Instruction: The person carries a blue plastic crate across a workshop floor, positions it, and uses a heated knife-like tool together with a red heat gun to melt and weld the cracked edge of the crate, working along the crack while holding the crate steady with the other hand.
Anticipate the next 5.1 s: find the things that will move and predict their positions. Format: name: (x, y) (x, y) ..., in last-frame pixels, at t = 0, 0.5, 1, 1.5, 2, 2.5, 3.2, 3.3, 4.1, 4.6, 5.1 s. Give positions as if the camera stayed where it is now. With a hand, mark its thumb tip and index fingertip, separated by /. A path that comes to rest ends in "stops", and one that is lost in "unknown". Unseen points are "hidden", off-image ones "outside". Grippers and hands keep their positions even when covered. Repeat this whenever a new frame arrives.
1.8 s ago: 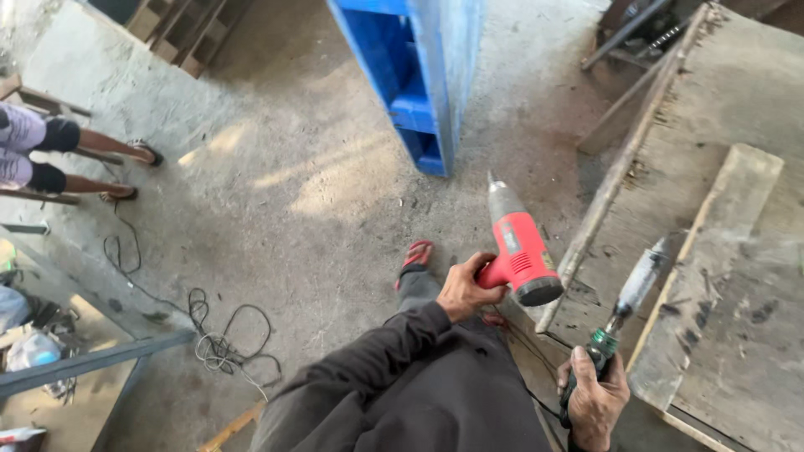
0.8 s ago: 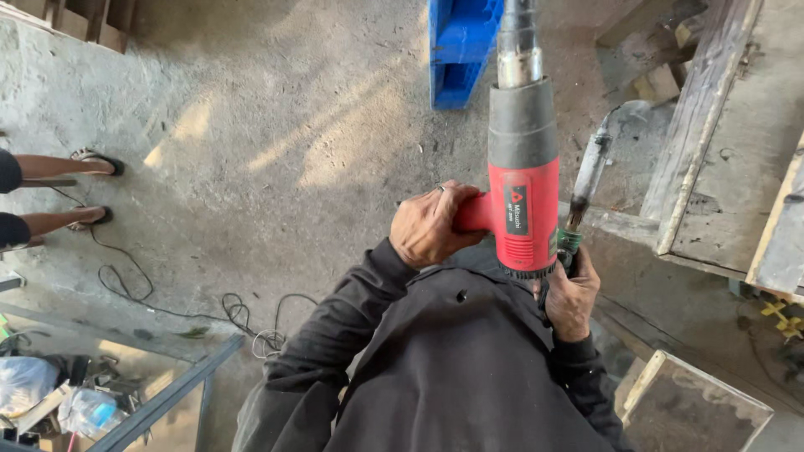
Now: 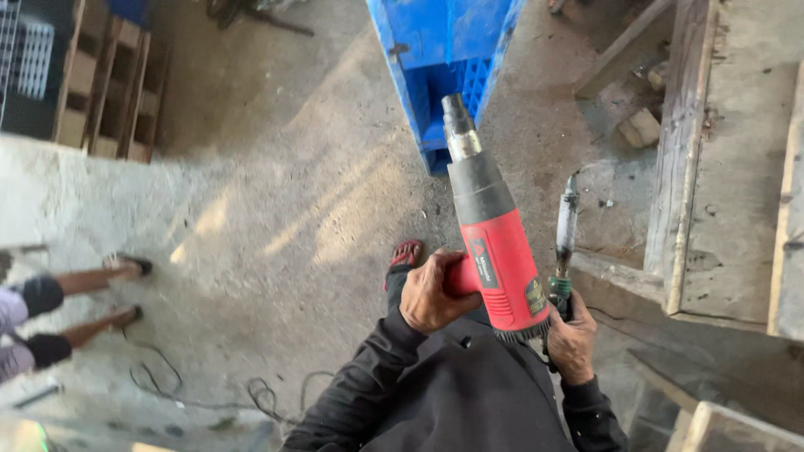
red heat gun: (490, 226) (459, 208) (464, 183) (464, 163) (446, 168) (466, 166) (454, 182) (453, 183) (451, 178) stops
green-handled soldering iron: (563, 257) (602, 254) (582, 238) (552, 228) (529, 215) (541, 232) (535, 232) (537, 232) (530, 237) stops
left hand: (480, 295)/(460, 251) (425, 273)/(421, 221) (438, 257)/(426, 205) (464, 246)/(439, 205) (447, 241)/(419, 206) (465, 245)/(446, 193) (449, 251)/(430, 210) (448, 251)/(428, 211) (433, 238)/(420, 196) stops
right hand: (547, 300)/(553, 286) (549, 298)/(568, 297) (526, 286)/(545, 267) (527, 289)/(537, 266) (502, 274)/(513, 250) (515, 292)/(526, 266) (510, 288)/(518, 265) (510, 288)/(519, 263) (507, 291)/(521, 269) (507, 292)/(517, 278) (503, 291)/(510, 274)

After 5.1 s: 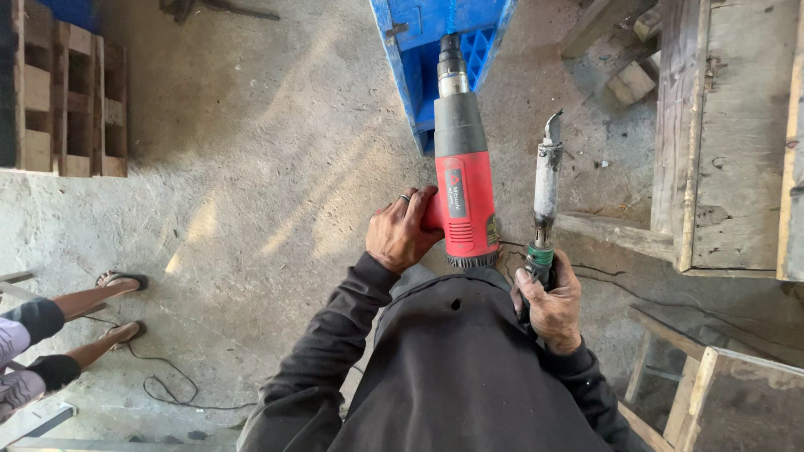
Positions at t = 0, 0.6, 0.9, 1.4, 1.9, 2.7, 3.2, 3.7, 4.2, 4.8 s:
red heat gun: (461, 159) (463, 159) (462, 160) (461, 160) (462, 161) (455, 157) (412, 138) (444, 149) stops
green-handled soldering iron: (544, 220) (545, 216) (545, 214) (545, 215) (544, 215) (529, 212) (479, 190) (520, 213) (522, 207) (517, 206)
left hand: (448, 229)/(431, 188) (449, 230)/(434, 188) (449, 229)/(433, 188) (449, 230)/(434, 189) (449, 232)/(433, 190) (442, 227)/(428, 188) (396, 198)/(392, 178) (427, 217)/(414, 178) (442, 229)/(421, 183) (447, 230)/(424, 181)
right hand: (521, 272)/(527, 255) (523, 268)/(530, 251) (522, 268)/(528, 250) (521, 268)/(527, 249) (520, 269)/(526, 248) (507, 266)/(515, 249) (451, 260)/(471, 239) (489, 263)/(501, 247) (496, 259)/(505, 240) (493, 257)/(501, 239)

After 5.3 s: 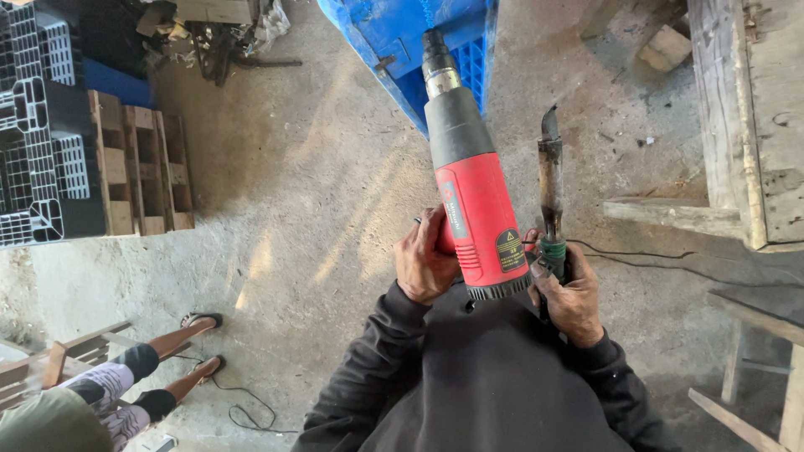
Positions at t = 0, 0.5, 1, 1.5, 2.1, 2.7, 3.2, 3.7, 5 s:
red heat gun: (467, 169) (470, 170) (470, 172) (472, 173) (473, 176) (470, 174) (465, 176) (445, 210) (430, 226)
green-handled soldering iron: (550, 212) (547, 212) (546, 209) (544, 208) (550, 208) (553, 206) (548, 203) (485, 170) (470, 152)
left hand: (480, 244)/(449, 204) (481, 245)/(451, 205) (481, 244)/(452, 206) (480, 245)/(452, 208) (476, 242)/(453, 208) (465, 242)/(445, 205) (457, 243)/(439, 204) (439, 256)/(421, 223) (424, 260)/(408, 229)
right hand: (536, 267)/(541, 244) (533, 264)/(537, 244) (533, 263)/(537, 240) (531, 261)/(534, 239) (534, 262)/(538, 238) (542, 259)/(544, 236) (537, 250)/(543, 225) (493, 216)/(494, 192) (481, 185)/(486, 158)

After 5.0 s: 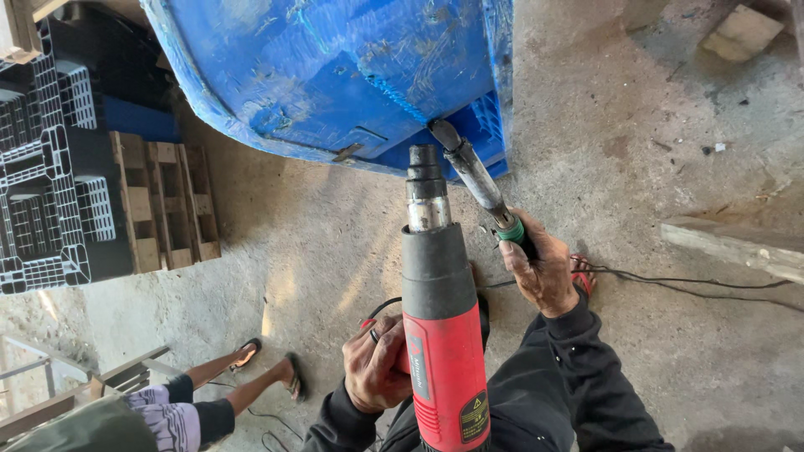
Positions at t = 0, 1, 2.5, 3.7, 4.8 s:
red heat gun: (440, 309) (438, 314) (439, 322) stops
green-handled soldering iron: (491, 202) (478, 206) (476, 219) (478, 211) (489, 210)
right hand: (506, 243)/(512, 208) (488, 251)/(504, 216) (487, 271)/(494, 235) (488, 250)/(493, 217) (510, 246)/(510, 220)

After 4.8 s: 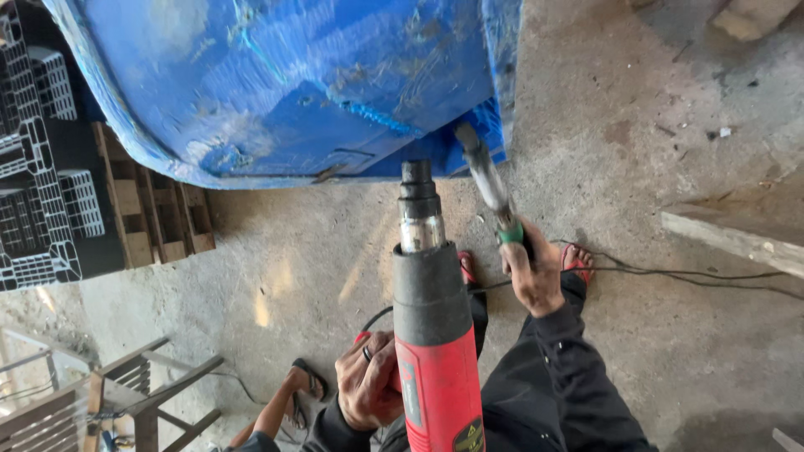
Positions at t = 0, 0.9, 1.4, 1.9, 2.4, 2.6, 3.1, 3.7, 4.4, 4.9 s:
green-handled soldering iron: (486, 203) (478, 205) (481, 206) (473, 200) (473, 214) (470, 216) (480, 209) (480, 210) stops
right hand: (508, 242)/(508, 213) (494, 244)/(508, 208) (490, 246)/(508, 207) (484, 245)/(501, 208) (486, 264)/(497, 228) (483, 270)/(495, 234) (486, 260)/(500, 222) (489, 258)/(502, 221) (489, 264)/(500, 224) (488, 275)/(497, 232)

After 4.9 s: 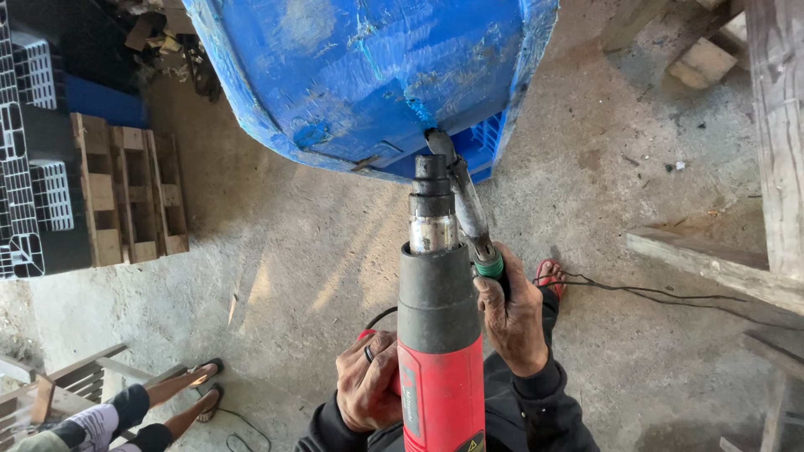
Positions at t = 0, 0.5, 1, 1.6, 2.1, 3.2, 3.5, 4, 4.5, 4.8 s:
red heat gun: (440, 334) (436, 332) (436, 329) (433, 338) (436, 333) (435, 341) (426, 346) (436, 340) stops
green-handled soldering iron: (475, 227) (489, 230) (488, 218) (485, 213) (477, 220) (489, 198) (490, 190) (494, 200) (503, 224) (486, 213)
left hand: (429, 373)/(411, 335) (426, 373)/(407, 338) (422, 369)/(407, 337) (416, 371)/(404, 342) (426, 376)/(408, 338) (423, 381)/(409, 349) (417, 382)/(403, 350) (419, 372)/(406, 341) (422, 375)/(410, 346) (419, 375)/(410, 349)
right hand: (482, 282)/(490, 243) (497, 275)/(498, 245) (503, 265)/(505, 231) (493, 254)/(510, 219) (487, 261)/(495, 229) (501, 226)/(509, 195) (497, 213)/(512, 182) (506, 231)/(523, 194) (517, 258)/(519, 228) (504, 244)/(508, 215)

